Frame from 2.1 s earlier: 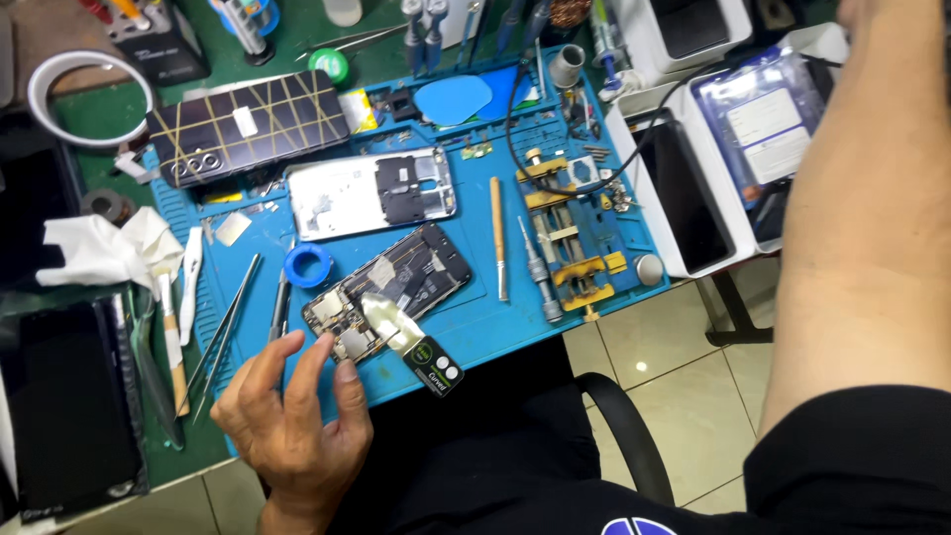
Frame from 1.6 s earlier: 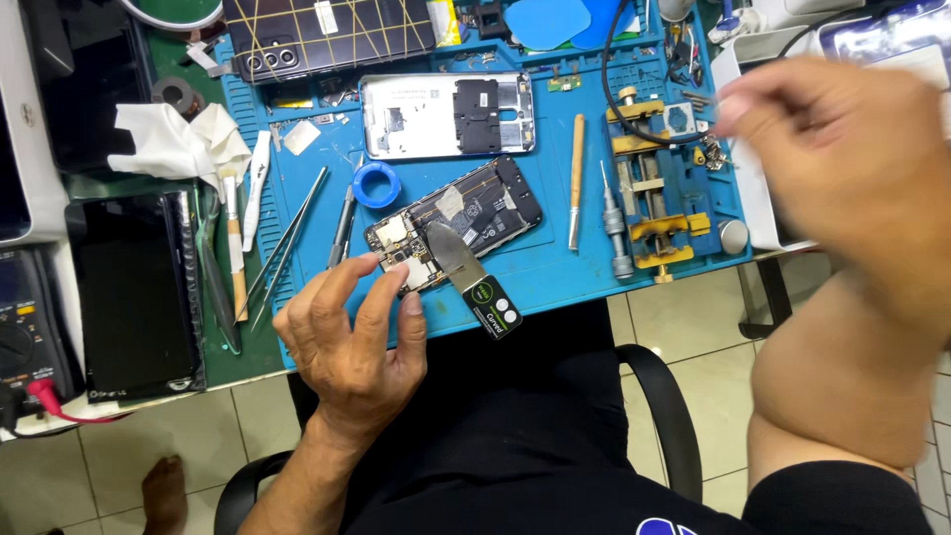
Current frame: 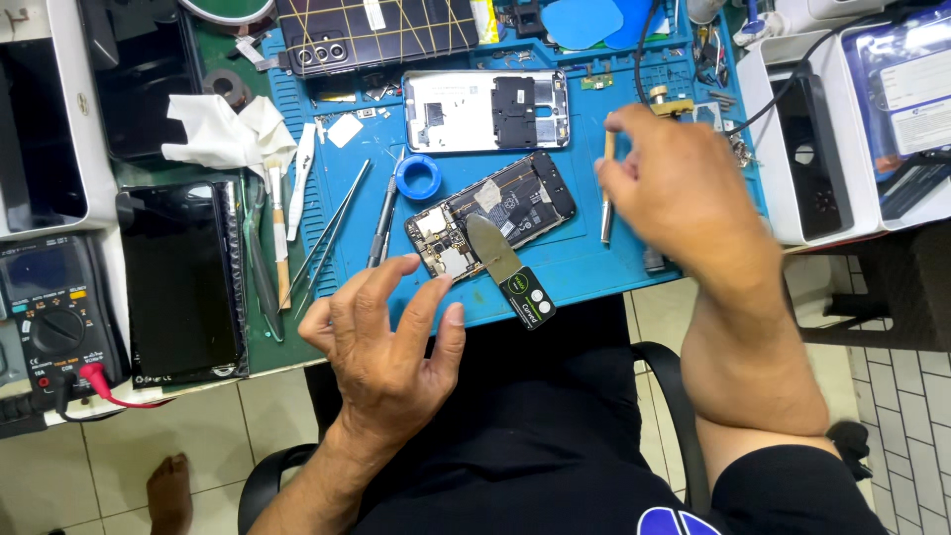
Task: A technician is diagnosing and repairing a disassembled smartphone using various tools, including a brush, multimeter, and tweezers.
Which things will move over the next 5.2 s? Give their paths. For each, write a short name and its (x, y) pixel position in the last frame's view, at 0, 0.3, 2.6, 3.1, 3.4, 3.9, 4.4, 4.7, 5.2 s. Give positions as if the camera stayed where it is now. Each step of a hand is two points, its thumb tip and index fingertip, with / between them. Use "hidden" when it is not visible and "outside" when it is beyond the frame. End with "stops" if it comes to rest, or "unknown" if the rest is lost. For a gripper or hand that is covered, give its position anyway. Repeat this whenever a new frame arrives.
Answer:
wooden-handled craft knife: (608, 186) (597, 137) hidden (583, 245) (564, 242) (548, 265) (561, 265) (550, 270) (549, 272)
left hand: (452, 302)/(443, 280) (447, 294)/(460, 271) (475, 288)/(479, 276) stops
right hand: (604, 164)/(611, 129) (605, 165)/(611, 108) (691, 15)/(670, 14) (531, 256)/(532, 246) (515, 255)/(518, 245) (502, 271)/(506, 259) stops

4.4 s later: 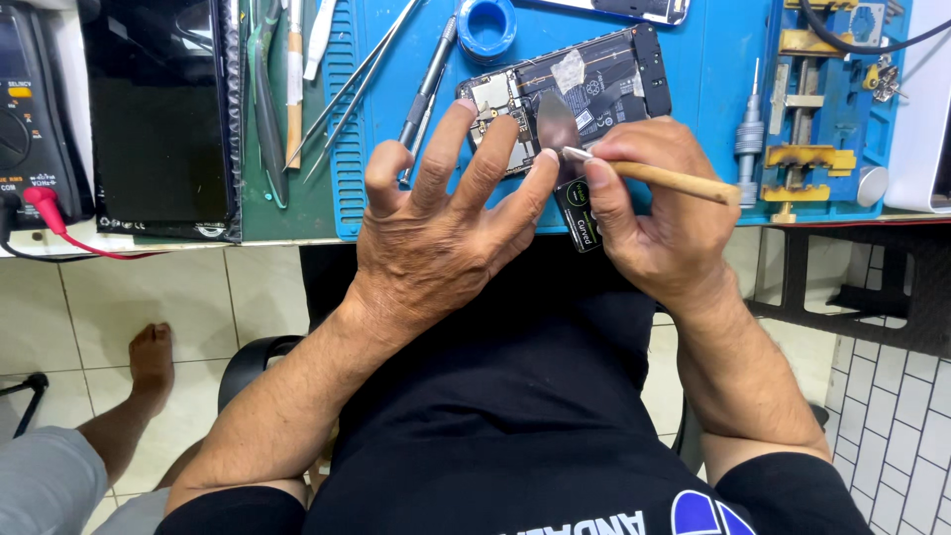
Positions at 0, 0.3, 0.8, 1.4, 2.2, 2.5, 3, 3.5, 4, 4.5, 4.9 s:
wooden-handled craft knife: (651, 174) (636, 179) (633, 180) (653, 168) (603, 233) (633, 228) (629, 210) (625, 214) (598, 227) (603, 198) (619, 179)
left hand: (537, 182)/(548, 158) (539, 182)/(548, 158) (538, 182)/(550, 158) (542, 181)/(550, 160) (541, 189)/(548, 153) (543, 192)/(545, 157) (542, 190)/(547, 152) (535, 184)/(541, 153) (532, 148)/(539, 159) (512, 145)/(529, 172) (512, 143)/(527, 172)
right hand: (589, 165)/(598, 149) (586, 168)/(596, 155) (584, 168)/(596, 155) (602, 160)/(608, 150) (616, 185)/(570, 146) (626, 169)/(614, 128) (568, 178)/(613, 97) (593, 156)/(620, 80) (565, 149)/(583, 87) (554, 158)/(586, 65) (580, 146)/(616, 26)

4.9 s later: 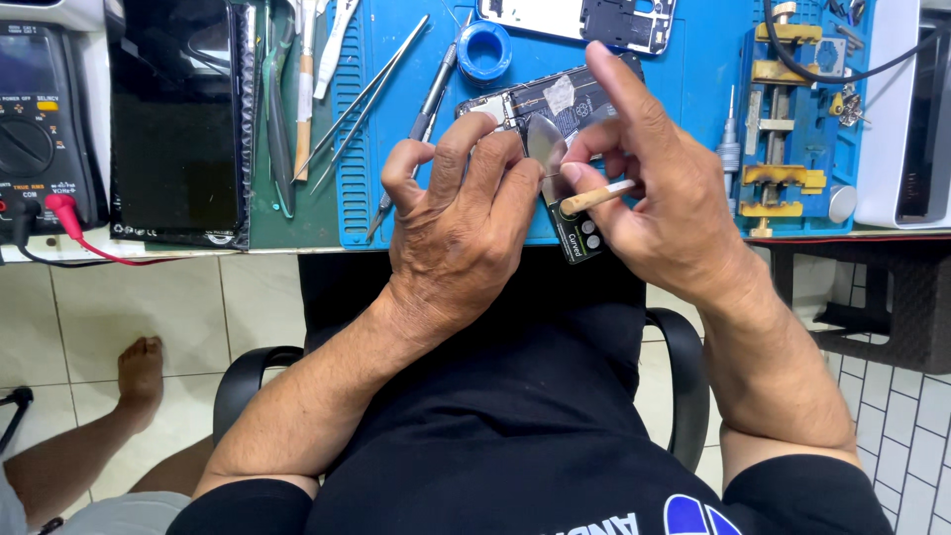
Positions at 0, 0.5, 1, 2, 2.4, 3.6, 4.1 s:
wooden-handled craft knife: (606, 193) (612, 177) (589, 242) (624, 236) (604, 232) (651, 169) (675, 82)
metal pry blade with black label: (560, 190) (567, 186) (585, 183) (635, 174) (595, 166) (570, 177) (570, 177)
left hand: (507, 158)/(521, 186) (541, 187)/(529, 184) (512, 195)/(531, 182) (545, 257)/(494, 278) (508, 219)/(460, 250) (558, 189)/(548, 181) (550, 320)/(504, 323)
right hand: (570, 163)/(602, 56) (562, 162)/(622, 53) (553, 214)/(646, 118) (618, 191)/(715, 113) (583, 190)/(652, 105) (654, 181)/(680, 103) (704, 125)/(731, 114)

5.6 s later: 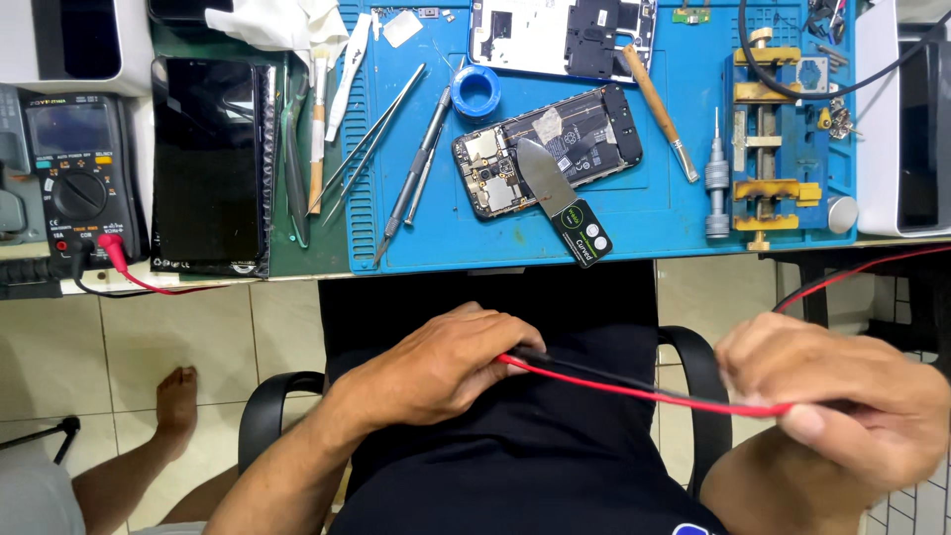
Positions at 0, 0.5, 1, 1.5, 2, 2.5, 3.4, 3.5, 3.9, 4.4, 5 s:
red multimeter probe: (513, 361) (542, 360) (547, 367) (475, 324) (480, 302) (479, 296) stops
black multimeter probe: (535, 357) (610, 438) (642, 390) (876, 251) (729, 197) (723, 188) (717, 185) stops
left hand: (520, 367)/(529, 356) (624, 440)/(645, 450) (595, 422)/(634, 371) (519, 309)/(513, 275) (527, 270)/(528, 235) (532, 262)/(531, 229) stops
right hand: (795, 424)/(750, 412) (639, 430)/(614, 352) (628, 342)/(644, 301) (828, 164)/(856, 138) (654, 188)/(649, 173) (654, 182)/(646, 177) (646, 180)/(641, 176) stops

